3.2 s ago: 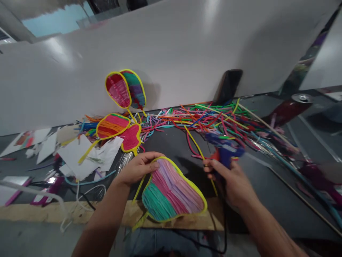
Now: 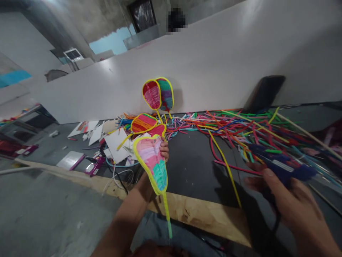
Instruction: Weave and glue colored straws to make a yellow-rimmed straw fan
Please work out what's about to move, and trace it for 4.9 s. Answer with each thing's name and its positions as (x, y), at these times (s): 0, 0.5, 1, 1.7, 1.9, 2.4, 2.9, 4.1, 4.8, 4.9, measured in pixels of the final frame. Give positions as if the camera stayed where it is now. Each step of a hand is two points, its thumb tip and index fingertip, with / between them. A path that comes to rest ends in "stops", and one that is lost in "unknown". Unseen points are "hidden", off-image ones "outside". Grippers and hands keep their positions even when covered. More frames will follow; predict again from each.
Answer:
yellow-rimmed teal, pink and lilac straw fan: hidden (193, 172) (193, 176) (193, 176) (193, 176) (193, 176) (193, 176) (199, 183) stops
blue hot glue gun: (281, 168) (249, 144) (224, 160) (219, 163) (219, 163) (219, 163) (221, 164) (227, 148) stops
right hand: (262, 167)/(254, 170) (246, 146)/(236, 155) (222, 171)/(221, 174) (219, 173)/(218, 172) (219, 173)/(218, 173) (219, 172)/(220, 176) (221, 175)/(221, 176) (209, 175)/(207, 159) (208, 175)/(203, 162) (208, 175)/(204, 163)

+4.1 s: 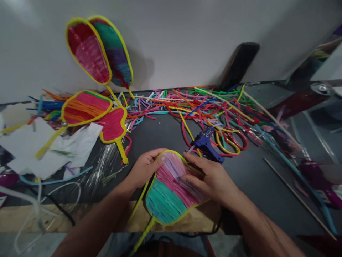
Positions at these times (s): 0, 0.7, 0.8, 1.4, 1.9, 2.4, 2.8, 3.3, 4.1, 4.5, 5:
yellow-rimmed teal, pink and lilac straw fan: (173, 188) (172, 188) (172, 188) (172, 188) (171, 187) (171, 187) (170, 187) (171, 187) (178, 199) (176, 198) (171, 196)
left hand: (168, 157)/(171, 152) (168, 158)/(172, 152) (168, 158)/(172, 152) (168, 157)/(171, 151) (168, 157)/(172, 152) (167, 157)/(171, 151) (168, 157)/(172, 152) (167, 157)/(171, 152) (176, 165)/(182, 163) (174, 166)/(178, 168) (170, 163)/(172, 169)
right hand: (184, 176)/(180, 155) (182, 175)/(176, 160) (182, 175)/(177, 160) (183, 175)/(179, 155) (182, 177)/(181, 149) (183, 177)/(179, 149) (184, 176)/(178, 151) (186, 174)/(185, 150) (182, 168)/(185, 175) (194, 158)/(192, 152) (206, 148)/(207, 135)

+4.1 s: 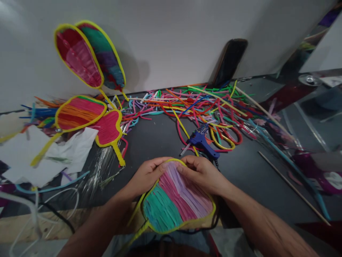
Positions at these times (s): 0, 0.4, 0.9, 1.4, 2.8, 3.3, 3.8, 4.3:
yellow-rimmed teal, pink and lilac straw fan: (175, 198) (173, 197) (168, 195) (167, 195) (167, 197) (169, 192) stops
blue hot glue gun: (201, 142) (201, 142) (199, 140) (214, 135) (215, 150) (199, 153) stops
left hand: (171, 164)/(178, 162) (170, 165)/(175, 167) (166, 163)/(169, 168) (166, 162)/(169, 169) (157, 164)/(161, 165) (164, 162)/(166, 168) stops
right hand: (178, 167)/(181, 174) (189, 156)/(187, 150) (202, 146)/(202, 133) (215, 140)/(209, 136) (220, 158)/(207, 163) (201, 164)/(200, 167) stops

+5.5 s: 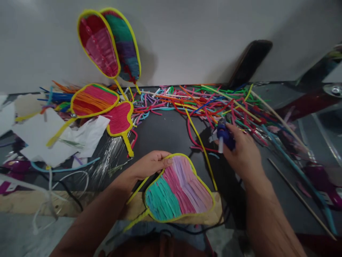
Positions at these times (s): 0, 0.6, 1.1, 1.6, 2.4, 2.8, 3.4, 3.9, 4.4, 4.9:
yellow-rimmed teal, pink and lilac straw fan: (176, 189) (181, 194) (181, 195) (180, 194) (183, 184) (186, 189) (187, 198) (188, 198) (186, 197) (187, 187)
blue hot glue gun: (224, 135) (216, 139) stops
left hand: (176, 161)/(177, 165) (180, 166)/(182, 169) (179, 165)/(181, 169) (178, 164)/(180, 169) (176, 156)/(182, 161) (180, 163)/(181, 172) (185, 170)/(180, 180) (186, 171)/(181, 180) (183, 168)/(181, 177) (182, 163)/(184, 172)
right hand: (218, 141)/(225, 125) (192, 176)/(188, 157) (189, 178)/(185, 161) (190, 173)/(185, 157) (190, 165)/(185, 163) (196, 159)/(188, 163) (194, 161)/(193, 165) (194, 163)/(193, 167) (196, 164)/(193, 169) (193, 162)/(191, 164)

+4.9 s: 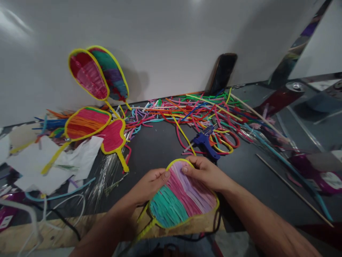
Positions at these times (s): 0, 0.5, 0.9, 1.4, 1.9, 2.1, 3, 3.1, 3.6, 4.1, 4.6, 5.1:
yellow-rimmed teal, pink and lilac straw fan: (181, 196) (182, 203) (182, 206) (183, 207) (181, 203) (181, 204) (186, 198) (186, 198) (192, 203) (192, 202) (192, 201) (184, 207)
left hand: (173, 172)/(178, 180) (175, 178)/(175, 191) (176, 181)/(176, 194) (176, 181)/(175, 195) (175, 179)/(173, 191) (175, 179)/(174, 192) (177, 181)/(176, 190) (178, 181)/(176, 190) (185, 185)/(179, 191) (175, 182)/(179, 178) (175, 185)/(179, 188) (169, 188)/(171, 192)
right hand: (182, 169)/(183, 172) (186, 162)/(189, 169) (186, 169)/(188, 174) (184, 169)/(188, 175) (187, 168)/(187, 172) (186, 168)/(187, 172) (183, 170)/(186, 172) (185, 169)/(187, 171) (187, 175)/(185, 173) (187, 175)/(185, 173) (186, 173)/(184, 172) (192, 157)/(183, 169)

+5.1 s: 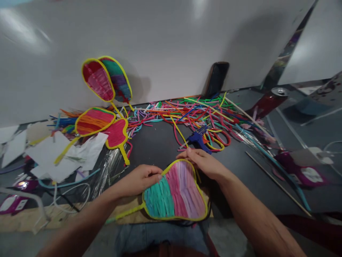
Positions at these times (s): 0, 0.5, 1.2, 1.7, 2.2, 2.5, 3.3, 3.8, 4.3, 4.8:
yellow-rimmed teal, pink and lilac straw fan: (175, 193) (169, 197) (169, 197) (169, 198) (160, 190) (157, 190) (157, 192) stops
blue hot glue gun: (198, 140) (198, 140) (198, 140) (198, 140) (198, 140) (197, 141) (205, 155) (187, 171) (187, 175) (187, 175)
left hand: (164, 177)/(166, 181) (164, 173)/(167, 178) (161, 173)/(162, 175) (170, 169)/(166, 177) (160, 168)/(159, 175) (158, 167)/(157, 175) (157, 168)/(158, 176) stops
right hand: (184, 150)/(177, 162) (173, 167)/(177, 175) (173, 168)/(176, 173) (174, 168)/(175, 174) (193, 146)/(191, 142) (198, 148)/(201, 138) (203, 159)/(199, 164) (185, 179)/(185, 182) (186, 181)/(180, 172) (188, 179)/(180, 172)

